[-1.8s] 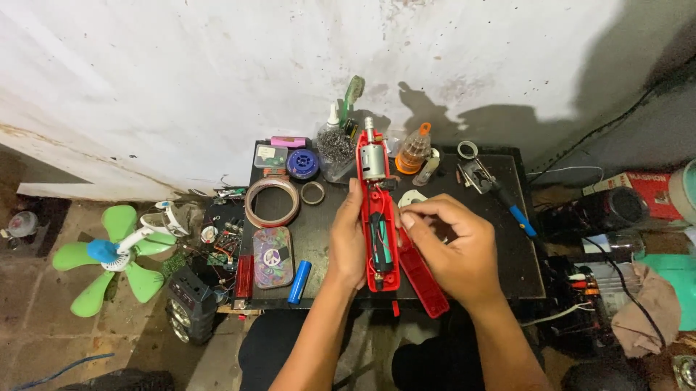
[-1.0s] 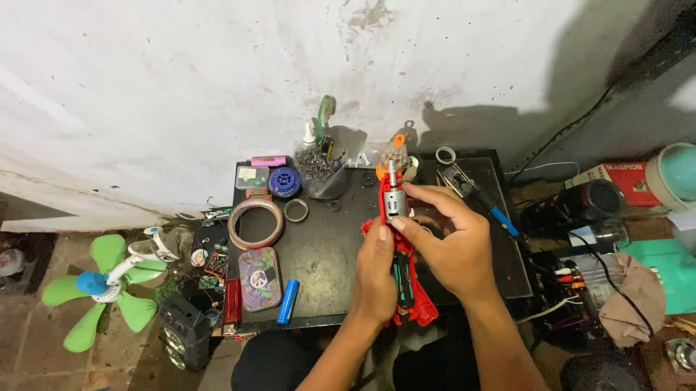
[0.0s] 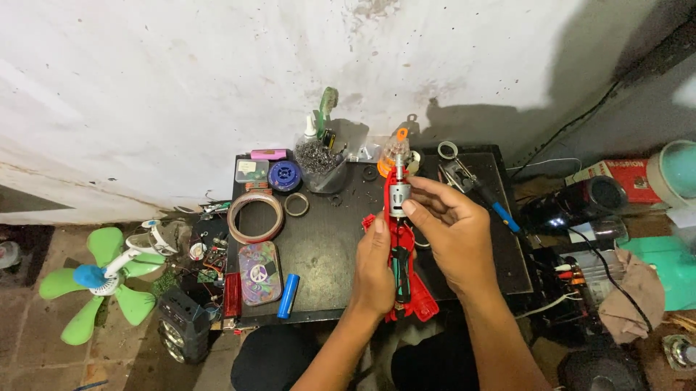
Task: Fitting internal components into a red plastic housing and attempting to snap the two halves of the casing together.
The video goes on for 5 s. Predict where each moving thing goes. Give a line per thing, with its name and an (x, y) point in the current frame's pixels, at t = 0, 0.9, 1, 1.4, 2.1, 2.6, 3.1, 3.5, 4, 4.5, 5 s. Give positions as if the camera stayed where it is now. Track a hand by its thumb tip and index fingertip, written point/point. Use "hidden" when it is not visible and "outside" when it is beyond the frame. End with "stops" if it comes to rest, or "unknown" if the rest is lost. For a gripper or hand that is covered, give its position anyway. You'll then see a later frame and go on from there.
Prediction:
red housing half with motor and battery: (398, 236) (404, 239) (404, 240) (408, 238) (396, 240) (397, 245) (397, 244) (396, 244) (371, 230) (328, 215) (322, 214)
empty red casing half: (418, 289) (418, 289) (418, 289) (418, 289) (418, 289) (418, 289) (418, 289) (418, 289) (418, 289) (390, 264) (394, 261)
left hand: (380, 217)/(415, 217) (388, 221)/(417, 215) (391, 221)/(419, 212) (397, 217)/(421, 207) (385, 215)/(407, 240) (389, 217)/(408, 245) (400, 224)/(412, 236) (399, 223)/(412, 234) (365, 200)/(388, 215) (288, 188)/(340, 198) (290, 191)/(337, 197)
right hand: (401, 204)/(413, 176) (409, 203)/(418, 179) (410, 203)/(419, 181) (411, 202)/(422, 184) (410, 217)/(412, 188) (413, 221)/(412, 194) (410, 214)/(409, 190) (410, 211)/(406, 190) (418, 206)/(417, 186) (390, 277)/(404, 251) (388, 274)/(403, 253)

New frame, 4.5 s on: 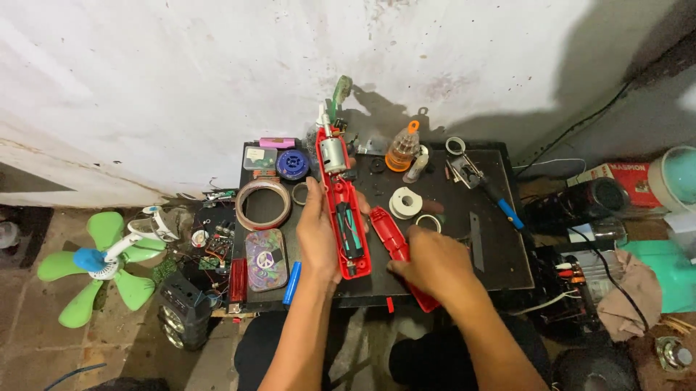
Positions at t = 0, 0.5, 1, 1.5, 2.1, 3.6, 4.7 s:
red housing half with motor and battery: (343, 202) (336, 202) (357, 206) (373, 210) (385, 216) (398, 214) (403, 217)
empty red casing half: (400, 254) (404, 251) (448, 211) (449, 217) (429, 220) (415, 217) (421, 218)
left hand: (304, 174)/(355, 186) (305, 177)/(351, 185) (377, 200)/(374, 195) (386, 206)/(388, 196) (366, 198)/(390, 193) (400, 206)/(408, 182) (402, 209)/(408, 193)
right hand: (397, 268)/(412, 243) (396, 264)/(411, 244) (410, 216)/(415, 212) (444, 191)/(414, 198) (424, 199)/(404, 193) (405, 205)/(409, 185) (404, 209)/(413, 183)

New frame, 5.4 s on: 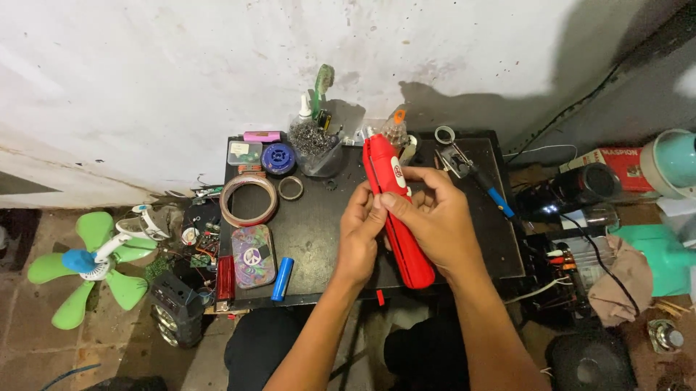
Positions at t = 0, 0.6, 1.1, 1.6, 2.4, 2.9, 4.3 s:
red housing half with motor and battery: (386, 212) (378, 215) (369, 217) (365, 216) (375, 210) (395, 215) (394, 217)
empty red casing half: (399, 212) (387, 211) (376, 213) (371, 212) (382, 205) (403, 205) (396, 209)
left hand: (377, 194)/(390, 180) (359, 181)/(382, 178) (348, 178)/(374, 181) (342, 179)/(368, 184) (352, 187)/(370, 182) (405, 210)/(383, 186) (391, 198)/(379, 187)
right hand: (382, 197)/(400, 173) (371, 182)/(385, 164) (364, 182)/(377, 175) (358, 182)/(373, 176) (367, 187)/(374, 164) (397, 208)/(393, 175) (391, 222)/(395, 192)

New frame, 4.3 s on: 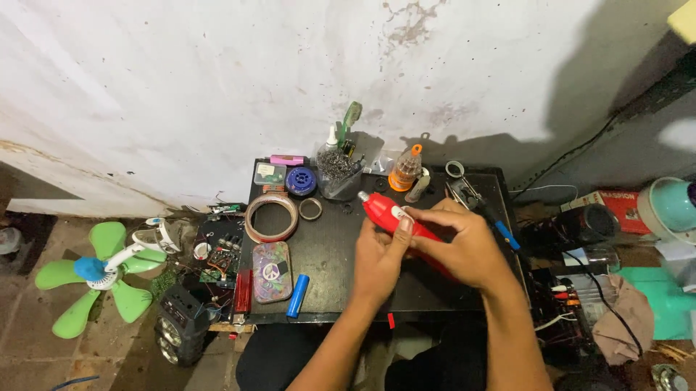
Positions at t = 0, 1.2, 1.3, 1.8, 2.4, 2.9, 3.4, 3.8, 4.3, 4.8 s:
red housing half with motor and battery: (411, 239) (389, 223) (387, 224) (388, 227) (377, 218) (359, 217) (338, 228) (323, 232) (323, 234) (332, 228)
empty red casing half: (413, 231) (384, 229) (382, 230) (381, 231) (370, 224) (352, 223) (330, 233) (316, 238) (317, 239) (326, 233)
left hand: (411, 220)/(397, 211) (369, 206)/(366, 184) (364, 207)/(363, 184) (358, 205)/(373, 190) (339, 201)/(355, 186) (316, 197)/(327, 171) (275, 198)/(309, 181) (258, 201)/(295, 185) (259, 203)/(296, 190) (272, 199)/(329, 201)
right hand: (408, 243)/(413, 216) (396, 224)/(395, 206) (391, 225)/(392, 208) (376, 234)/(392, 205) (372, 247)/(393, 221) (369, 261)/(384, 233) (347, 269)/(367, 238) (343, 280)/(363, 253) (345, 283)/(365, 257) (348, 280)/(369, 254)

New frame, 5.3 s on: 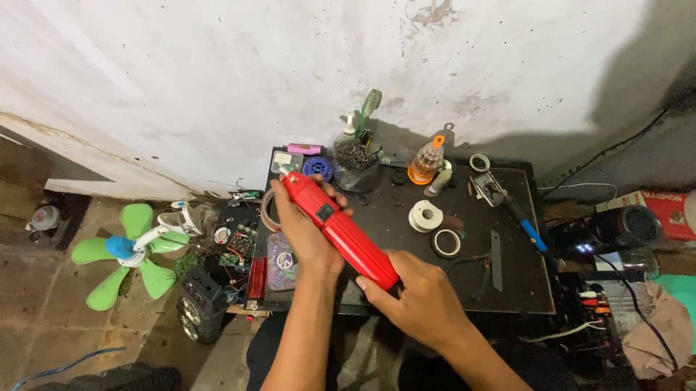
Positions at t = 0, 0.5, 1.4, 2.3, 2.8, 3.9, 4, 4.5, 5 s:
red housing half with motor and battery: (344, 227) (341, 232) (352, 230) (357, 223) (374, 219) stops
empty red casing half: (337, 234) (335, 238) (345, 235) (350, 227) (366, 220) (379, 210) (380, 209) (373, 214) (376, 214)
left hand: (274, 183)/(322, 183) (268, 184)/(318, 191) (295, 188)/(348, 198) (309, 186)/(361, 200) (319, 191)/(362, 173) (350, 200)/(380, 180) (352, 199)/(381, 185) (337, 199)/(360, 172) (341, 201)/(370, 177)
right hand: (363, 281)/(376, 261) (363, 284)/(378, 261) (359, 276)/(381, 259) (361, 276)/(387, 267) (378, 264)/(380, 248) (387, 240)/(404, 226) (388, 239)/(403, 229) (380, 245)/(393, 235) (381, 244)/(395, 230)

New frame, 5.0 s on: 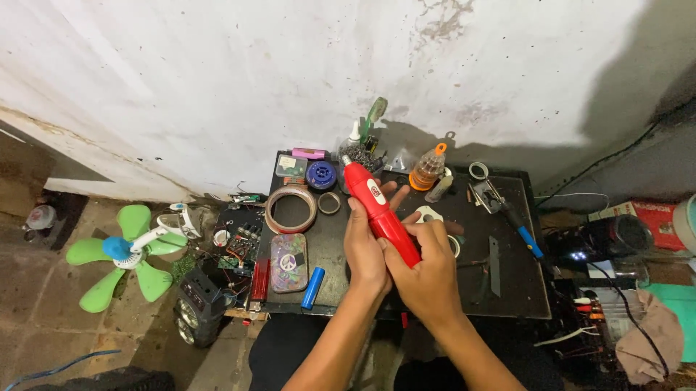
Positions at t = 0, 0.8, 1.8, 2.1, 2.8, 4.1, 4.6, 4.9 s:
red housing half with motor and battery: (380, 219) (381, 227) (388, 229) (387, 228) (387, 230) (401, 236) stops
empty red casing half: (383, 216) (404, 209) (446, 197) (440, 198) (442, 199) (419, 196) (429, 193) (433, 192)
left hand: (350, 202)/(377, 180) (353, 199)/(382, 185) (385, 209)/(388, 177) (384, 210)/(387, 177) (370, 203)/(390, 178) (386, 197)/(407, 191) (388, 199)/(397, 187) (391, 200)/(404, 187)
right hand: (387, 245)/(400, 232) (401, 234)/(414, 226) (471, 203)/(434, 213) (467, 205)/(430, 212) (464, 207)/(433, 215) (410, 237)/(413, 222) (409, 239)/(420, 222) (411, 238)/(421, 221)

